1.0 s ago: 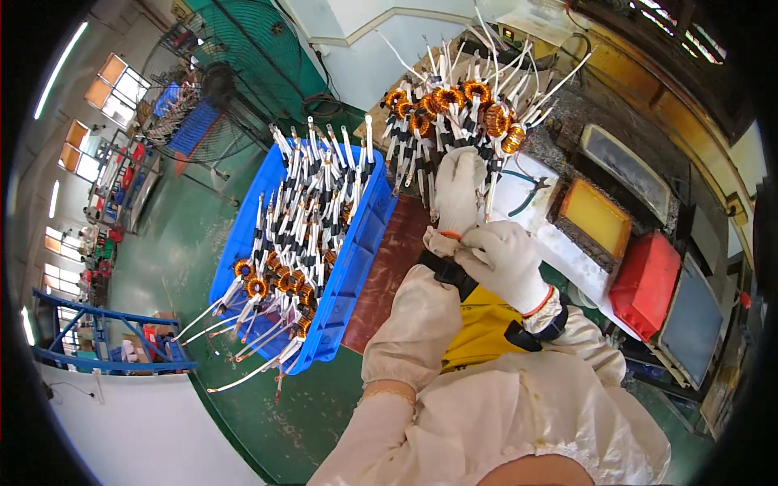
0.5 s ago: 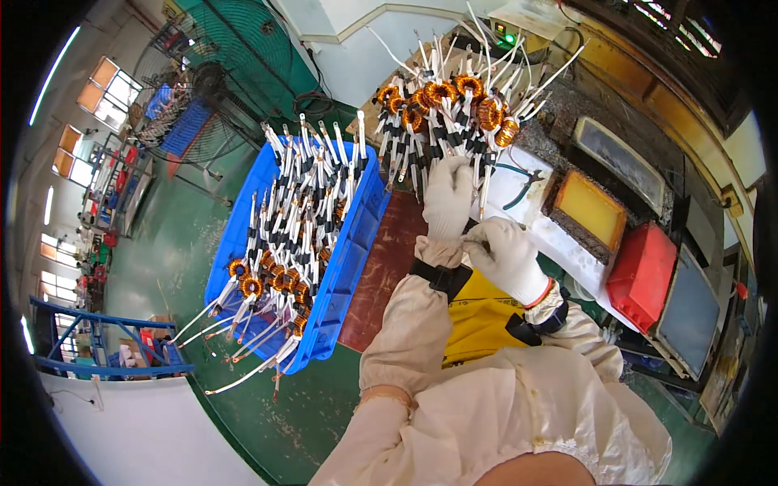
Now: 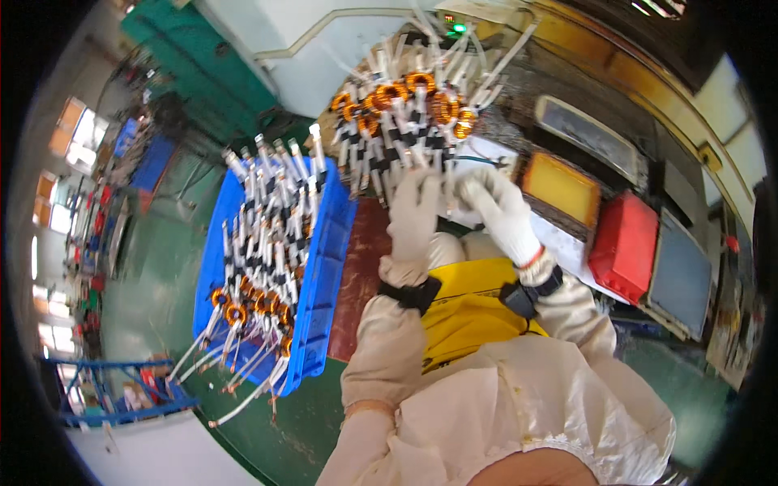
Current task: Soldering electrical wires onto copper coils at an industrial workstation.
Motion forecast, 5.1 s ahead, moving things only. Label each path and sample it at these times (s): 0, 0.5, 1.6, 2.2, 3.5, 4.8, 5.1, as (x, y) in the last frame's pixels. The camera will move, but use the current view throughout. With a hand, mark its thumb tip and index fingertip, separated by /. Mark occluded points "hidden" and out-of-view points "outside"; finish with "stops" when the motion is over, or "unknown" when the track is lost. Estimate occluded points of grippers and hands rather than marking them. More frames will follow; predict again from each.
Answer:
left hand: (435, 184)/(434, 176) (513, 257)/(510, 247) (491, 260)/(498, 260) (486, 247)/(494, 243) (511, 291)/(514, 291) (393, 151)/(393, 144) (412, 160)/(411, 151)
right hand: (463, 189)/(459, 191) (467, 154)/(472, 154) (510, 132)/(493, 137) (486, 146)/(468, 144) (502, 144)/(497, 149) (427, 286)/(425, 283) (421, 288)/(422, 280)

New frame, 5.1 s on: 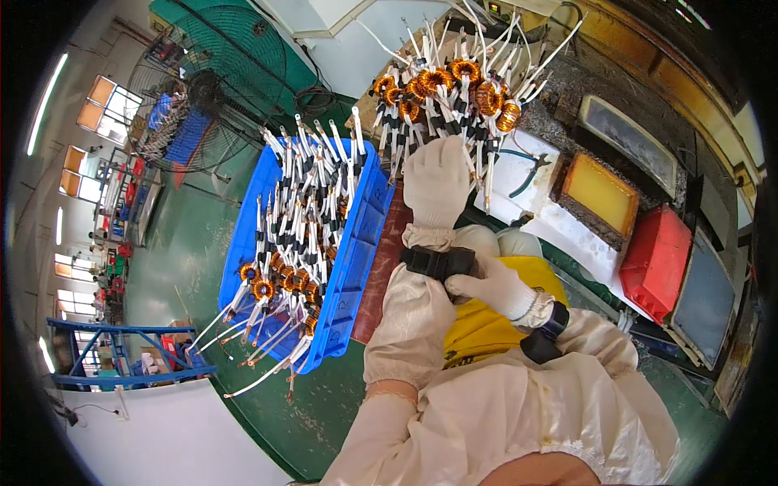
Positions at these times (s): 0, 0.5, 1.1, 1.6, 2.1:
copper coil with white wire leads: (311, 324) (311, 324) (311, 324) (305, 304) (255, 315)
left hand: (456, 150)/(454, 140) (433, 165)/(435, 158) (310, 307)/(298, 303) (322, 312)/(313, 308) (280, 305)/(269, 303)
right hand: (454, 280)/(455, 272) (511, 265)/(502, 248) (675, 238)/(667, 231) (674, 238)/(667, 231) (674, 231)/(668, 222)

